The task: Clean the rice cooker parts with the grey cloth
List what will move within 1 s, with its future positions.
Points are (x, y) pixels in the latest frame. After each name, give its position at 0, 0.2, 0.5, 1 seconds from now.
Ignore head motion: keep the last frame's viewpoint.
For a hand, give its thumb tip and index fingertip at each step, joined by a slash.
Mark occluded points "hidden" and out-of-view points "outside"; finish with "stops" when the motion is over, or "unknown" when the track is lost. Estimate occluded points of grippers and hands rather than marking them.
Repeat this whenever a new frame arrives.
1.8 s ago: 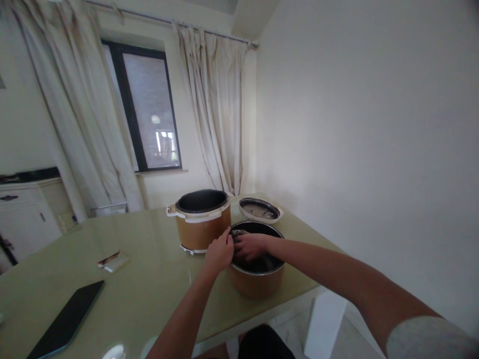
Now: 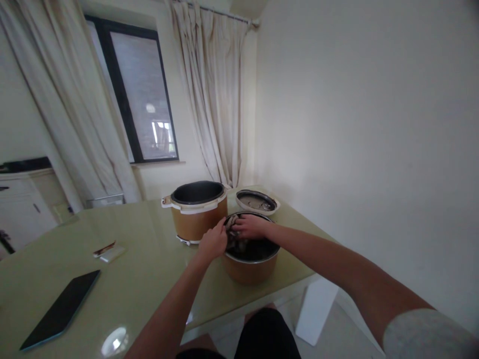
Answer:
grey patterned cloth: (234, 233) (246, 234) (250, 251) (265, 245)
right hand: (243, 238)/(238, 240) (257, 244)/(252, 237) (238, 250)/(232, 248) (258, 248)/(253, 246)

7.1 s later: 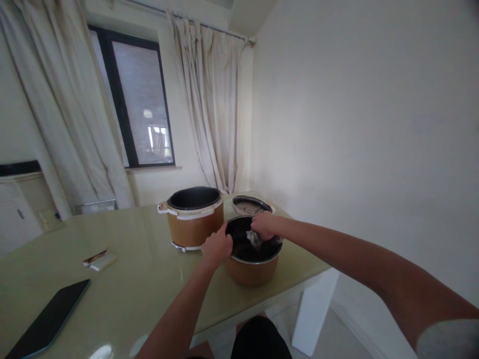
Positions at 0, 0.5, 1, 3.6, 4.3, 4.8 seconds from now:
grey patterned cloth: (260, 234) (256, 248) (253, 253) (242, 252) (213, 247) (197, 244)
copper inner pot with black lining: (252, 251) (253, 253) (254, 256) (232, 256) (233, 251) (232, 251)
left hand: (227, 236)/(225, 224) (228, 235)/(226, 223) (224, 225)/(224, 217) (255, 251)/(257, 247) unknown
right hand: (264, 237)/(258, 235) (246, 256)/(242, 252) (241, 245)/(237, 234) (250, 231)/(251, 224) (254, 231)/(248, 219) (254, 230)/(251, 221)

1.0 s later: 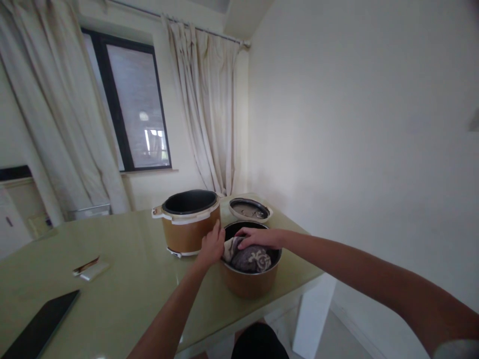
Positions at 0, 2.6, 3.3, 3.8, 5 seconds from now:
grey patterned cloth: (249, 257) (238, 258) (209, 252) (193, 250) (216, 290)
copper inner pot with black lining: (251, 260) (228, 261) (230, 256) stops
left hand: (220, 229)/(221, 220) (251, 255)/(254, 251) unknown
right hand: (237, 250)/(233, 239) (247, 235)/(248, 227) (251, 234)/(245, 222) (251, 234)/(248, 224) (253, 233)/(245, 220)

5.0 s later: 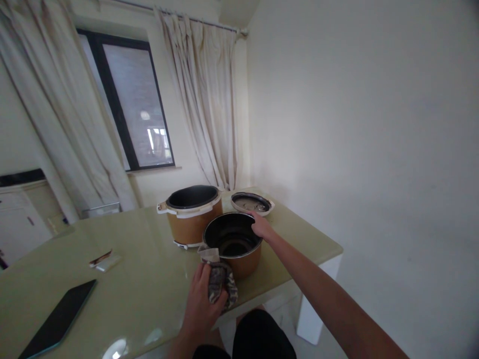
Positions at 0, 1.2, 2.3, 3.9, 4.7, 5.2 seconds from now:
grey patterned cloth: (219, 279) (229, 265) (214, 256) (223, 263) (218, 262) (225, 260)
copper inner pot with black lining: (233, 245) (237, 236) (239, 235) stops
left hand: (221, 289)/(216, 265) (221, 274)/(221, 258) (210, 264)/(207, 254) (222, 257)/(216, 245) (213, 264)/(210, 251) (231, 261)/(222, 251)
right hand: (255, 226)/(247, 213) (258, 225)/(257, 213) (258, 222)/(262, 210) (242, 247)/(247, 255) unknown

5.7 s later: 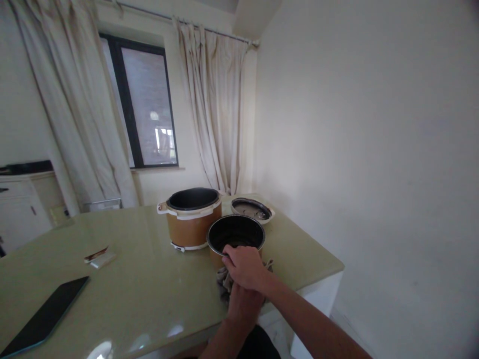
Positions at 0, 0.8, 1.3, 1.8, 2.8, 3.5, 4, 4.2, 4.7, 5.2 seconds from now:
grey patterned cloth: (228, 281) (192, 264) (194, 266) (213, 262) (240, 260) (208, 234) (173, 227) (188, 237) (214, 203) (181, 212)
copper inner pot with black lining: (236, 244) (263, 240) (286, 236) (290, 233) stops
copper and white rice cooker body: (194, 218) (194, 218) (194, 218) (194, 218) (196, 233) (201, 251) (201, 247) (201, 248) (203, 244) (203, 242)
left hand: (254, 286)/(267, 275) (196, 275)/(196, 260) (196, 275)/(197, 260) (213, 264)/(210, 251) (200, 241)/(203, 221) (161, 218)/(169, 220) (163, 227)/(166, 224) (157, 222)/(167, 221) (160, 222)/(169, 220) (161, 223)/(169, 217)
right hand: (224, 259)/(227, 256) (251, 246)/(257, 249) (273, 238)/(278, 243) (251, 256)/(254, 236) (241, 252)/(246, 246) (214, 246)/(211, 222) (154, 238)/(169, 218) (187, 254)/(182, 232) (220, 204)/(211, 197) (183, 210)/(171, 212)

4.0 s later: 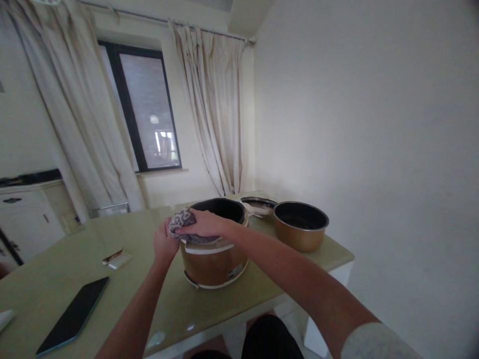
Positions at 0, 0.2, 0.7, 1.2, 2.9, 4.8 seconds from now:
grey patterned cloth: (187, 225) (203, 235) (223, 202) (193, 211) (195, 240) (213, 230)
left hand: (176, 227)/(178, 223) (171, 222)/(179, 221) (173, 221)/(182, 220) (175, 222)/(181, 217) (162, 219)/(177, 217) (160, 218)/(176, 216)
right hand: (171, 236)/(182, 217) (205, 250)/(197, 230) (229, 202)/(220, 195) (194, 209)/(183, 212) (201, 246)/(191, 239) (210, 243)/(205, 232)

